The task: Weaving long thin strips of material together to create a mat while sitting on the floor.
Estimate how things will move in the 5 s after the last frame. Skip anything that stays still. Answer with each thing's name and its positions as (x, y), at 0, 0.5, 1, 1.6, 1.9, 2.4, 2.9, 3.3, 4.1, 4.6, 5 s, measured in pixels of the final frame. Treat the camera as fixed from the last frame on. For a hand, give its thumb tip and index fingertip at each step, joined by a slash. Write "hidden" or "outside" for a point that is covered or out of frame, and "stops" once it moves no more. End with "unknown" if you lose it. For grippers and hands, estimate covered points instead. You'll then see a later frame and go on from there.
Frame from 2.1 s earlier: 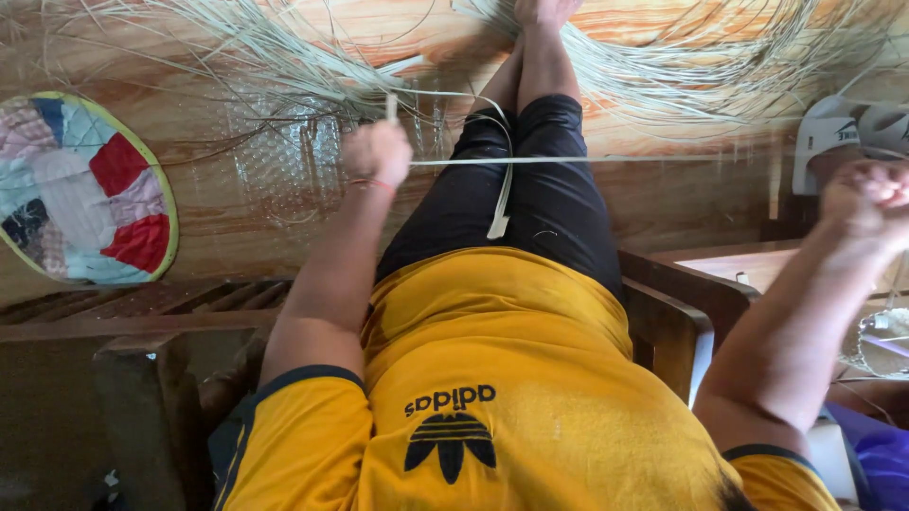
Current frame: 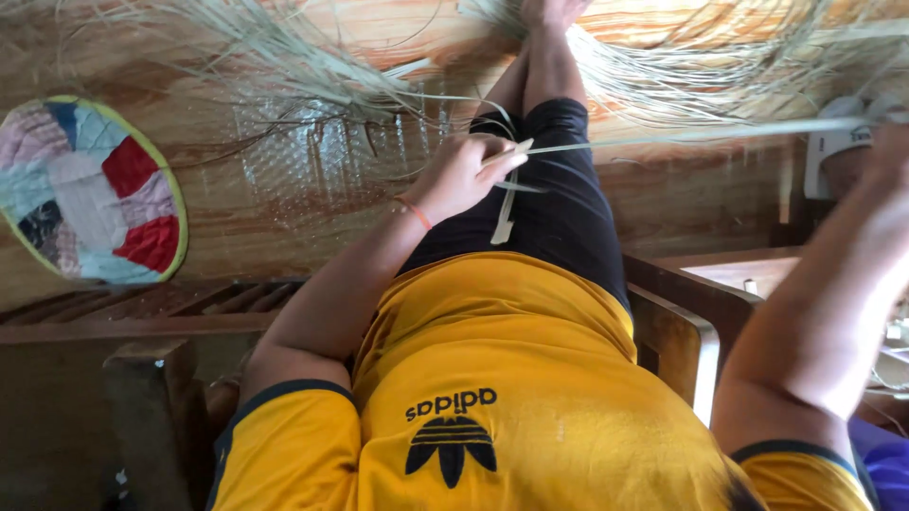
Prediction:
flat bamboo scraper stick: (506, 155) (485, 200) (174, 54) (276, 128) (279, 105) (465, 159) (504, 173) (489, 158) (477, 143) (346, 53) (465, 141)
single long pale leaf strip: (682, 136) (691, 203) (813, 29) hidden hidden hidden hidden hidden hidden hidden hidden
bunch of split pale leaf strips: (510, 192) (510, 192) (510, 192) (510, 192) (510, 192) (528, 153) (547, 108) (548, 140) (546, 151) (393, 47) (508, 143)
left hand: (526, 160)/(517, 165) (484, 191)/(475, 190) (198, 46)/(201, 49) (273, 99)/(283, 105) (293, 94)/(304, 110) (481, 166)/(480, 185) (551, 172)/(534, 193) (535, 131)/(521, 160) (507, 120)/(508, 139) (359, 7)/(369, 20) (492, 117)/(497, 130)

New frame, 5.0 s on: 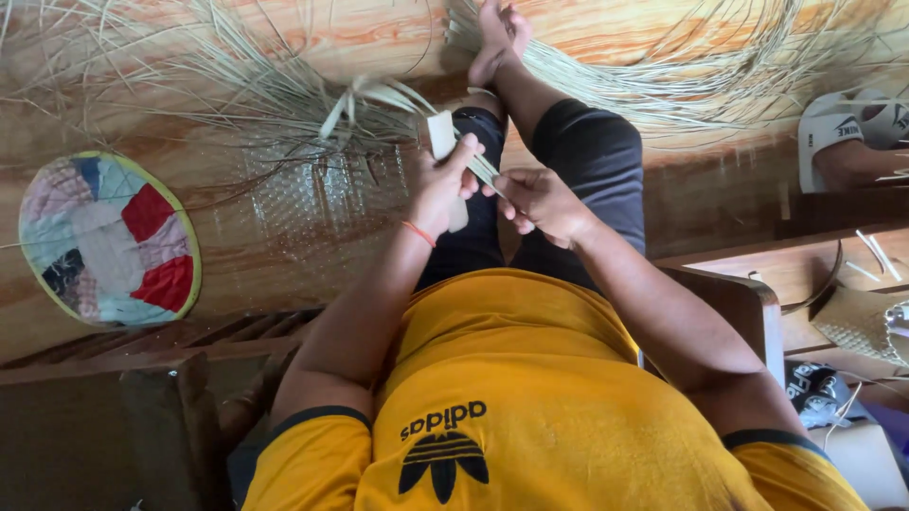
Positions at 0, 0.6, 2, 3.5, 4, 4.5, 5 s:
flat bamboo scraper stick: (447, 165) (28, 49) (513, 160) (435, 136) (480, 120) (490, 181) (481, 181)
bunch of split pale leaf strips: (476, 165) (382, 108) (437, 179) (474, 206) (533, 184) (511, 156) (518, 164)
left hand: (471, 140)/(477, 152) outside/(44, 3) (521, 175)/(495, 197) (435, 153)/(426, 169) (492, 135)/(493, 155) (533, 187)/(525, 203) (528, 181)/(520, 201)
right hand: (499, 180)/(489, 195) (578, 182)/(571, 191) (502, 212)/(498, 232) (544, 240)/(544, 262) (590, 216)/(574, 223) (540, 213)/(533, 212) (535, 190)/(526, 210)

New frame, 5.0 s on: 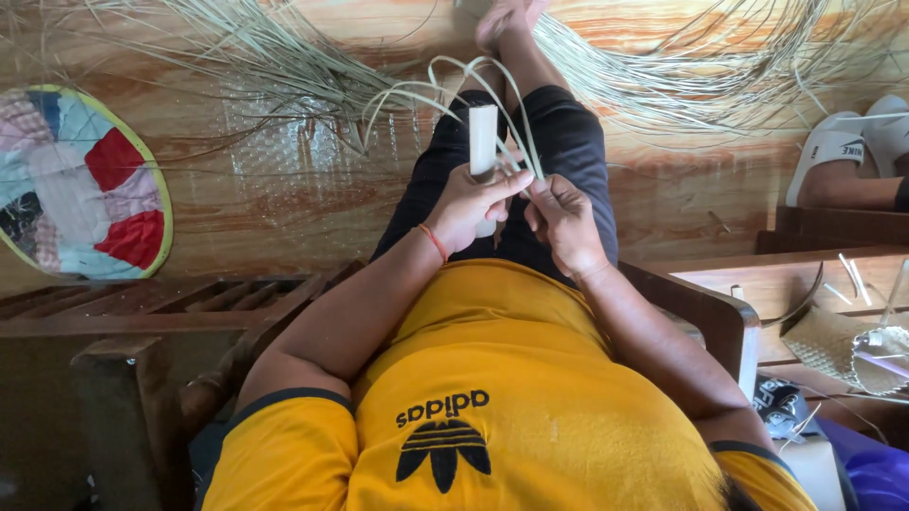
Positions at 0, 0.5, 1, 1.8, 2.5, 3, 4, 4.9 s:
flat bamboo scraper stick: (483, 163) (273, 14) (396, 77) (561, 162) (515, 151) (496, 138) (581, 187) (597, 195)
bunch of split pale leaf strips: (523, 149) (436, 123) (432, 122) (460, 172) (515, 214) (535, 214) (473, 180) (481, 162)
left hand: (532, 168)/(520, 188) (321, 16)/(338, 22) outside (556, 176)/(534, 189) (513, 164)/(501, 176) (494, 153)/(484, 164) (583, 197)/(551, 216) (583, 209)/(563, 222)
right hand: (537, 179)/(526, 198) (552, 212)/(548, 225) (574, 204)/(573, 218) (529, 222)/(531, 242) (546, 229)/(541, 246) (644, 258)/(638, 269) (547, 243)/(552, 251) (556, 229)/(559, 249)

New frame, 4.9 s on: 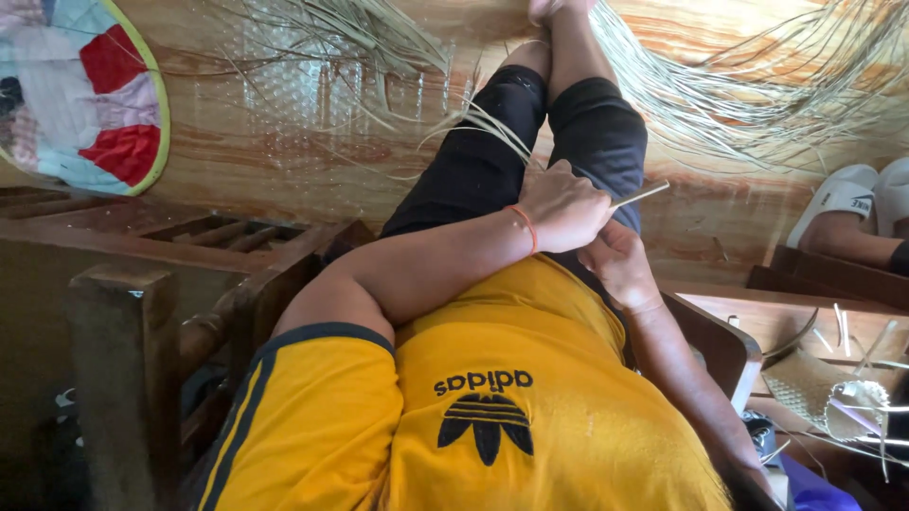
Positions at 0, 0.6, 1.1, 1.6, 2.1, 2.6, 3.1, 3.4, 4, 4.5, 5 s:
flat bamboo scraper stick: (625, 202) (546, 152) (566, 130) (520, 156) (505, 144) (506, 146) (486, 132) (399, 35) (327, 26) (544, 152) (551, 171)
bunch of split pale leaf strips: (514, 145) (565, 213) (531, 189) (539, 164) (531, 159) (531, 160) (527, 164) (486, 124) (470, 124) (469, 152) (459, 160)
left hand: (609, 213)/(584, 223) (552, 163)/(522, 190) (567, 143)/(540, 155) (545, 183)/(526, 197) (550, 165)/(532, 182) (547, 169)/(529, 189) (527, 148)/(528, 152) (445, 54)/(445, 60) (350, 38)/(341, 68) (567, 163)/(522, 175) (553, 185)/(521, 191)
right hand: (577, 228)/(577, 249) (641, 263)/(642, 282) (548, 205)/(540, 210) (553, 188)/(546, 189) (555, 187)/(554, 180) (543, 189)/(537, 191) (546, 184)/(531, 206) (549, 197)/(533, 212) (532, 192)/(524, 210) (527, 196)/(524, 224) (519, 207)/(512, 231)

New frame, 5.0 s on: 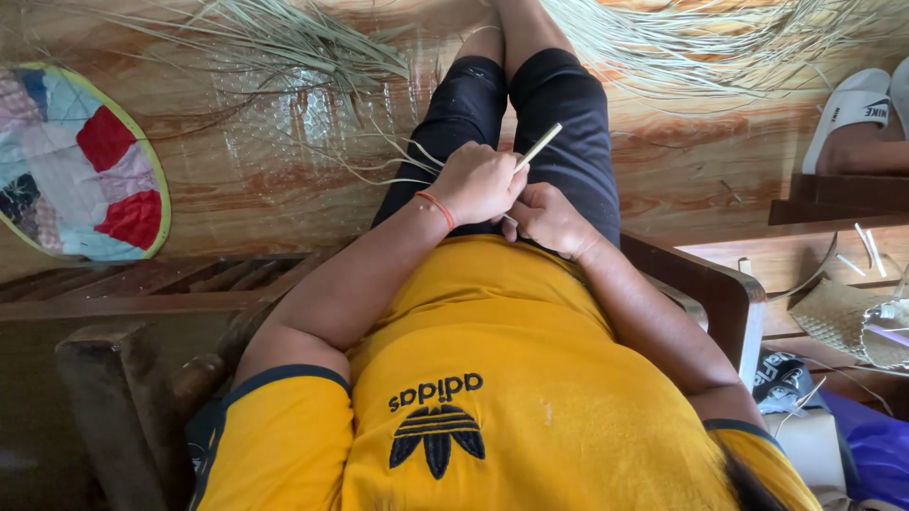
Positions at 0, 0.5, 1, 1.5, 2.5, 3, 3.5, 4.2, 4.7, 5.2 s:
flat bamboo scraper stick: (524, 158) (478, 120) (376, 71) (537, 136) (413, 84) (487, 89) (559, 157) (398, 67) (574, 178) (578, 169)
bunch of split pale leaf strips: (430, 166) (485, 188) (446, 165) (511, 208) (464, 175) (481, 191) (448, 167) (460, 170) (483, 120) (505, 117)
left hand: (528, 172)/(499, 184) (473, 143)/(459, 158) (374, 94)/(374, 98) (538, 159)/(526, 172) (409, 95)/(401, 108) (491, 114)/(477, 122) (552, 172)/(532, 187) (393, 90)/(384, 99) (581, 178)/(573, 177) (594, 168)/(562, 188)
right hand: (499, 200)/(497, 225) (518, 207)/(515, 229) (541, 217)/(536, 232) (528, 208)/(528, 227) (552, 230)/(546, 248) (537, 216)/(532, 233) (534, 213)/(531, 225) (573, 246)/(566, 262) (571, 189)/(582, 200) (570, 194)/(586, 203)

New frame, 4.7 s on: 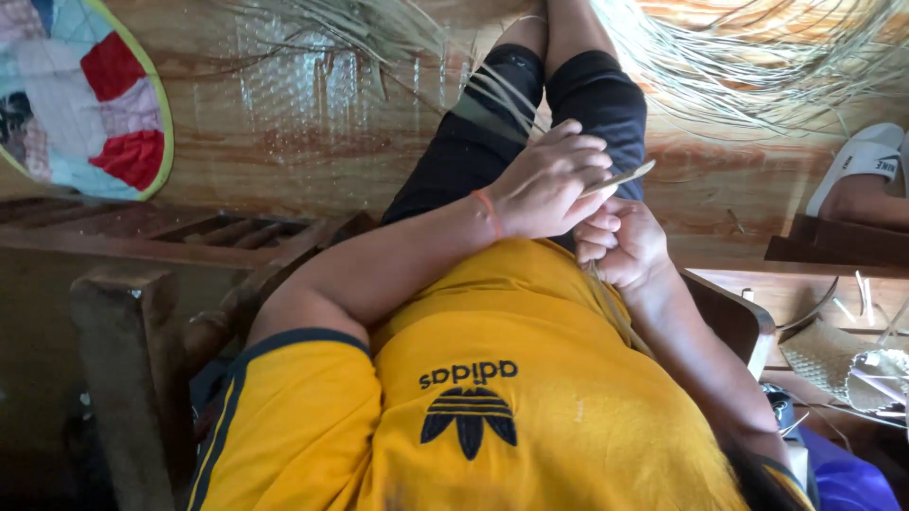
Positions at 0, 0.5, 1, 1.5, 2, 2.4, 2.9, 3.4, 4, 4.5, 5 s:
flat bamboo scraper stick: (604, 185) (613, 176) (608, 182) (610, 175) (619, 168) (606, 129) (459, 29) (624, 172) (536, 83) (439, 19) (620, 174)
bunch of split pale leaf strips: (518, 114) (544, 114) (534, 120) (535, 119) (534, 120) (584, 194) (515, 149) (528, 127) (540, 166) (520, 158) (501, 146)
left hand: (611, 186)/(602, 184) (631, 178)/(593, 193) (624, 185)/(593, 193) (627, 180)/(577, 194) (640, 175)/(589, 196) (608, 152)/(584, 160) (454, 47)/(439, 61) (627, 180)/(582, 184) (526, 95)/(508, 105) (452, 19)/(438, 64) (609, 185)/(574, 195)
right hand: (593, 196)/(603, 208) (593, 201)/(609, 212) (588, 206)/(612, 218) (593, 206)/(614, 218) (599, 209)/(622, 222) (591, 205)/(604, 201) (583, 209)/(591, 208) (594, 209)/(617, 222) (574, 208)/(584, 209) (585, 220)/(580, 242) (583, 226)/(579, 235)

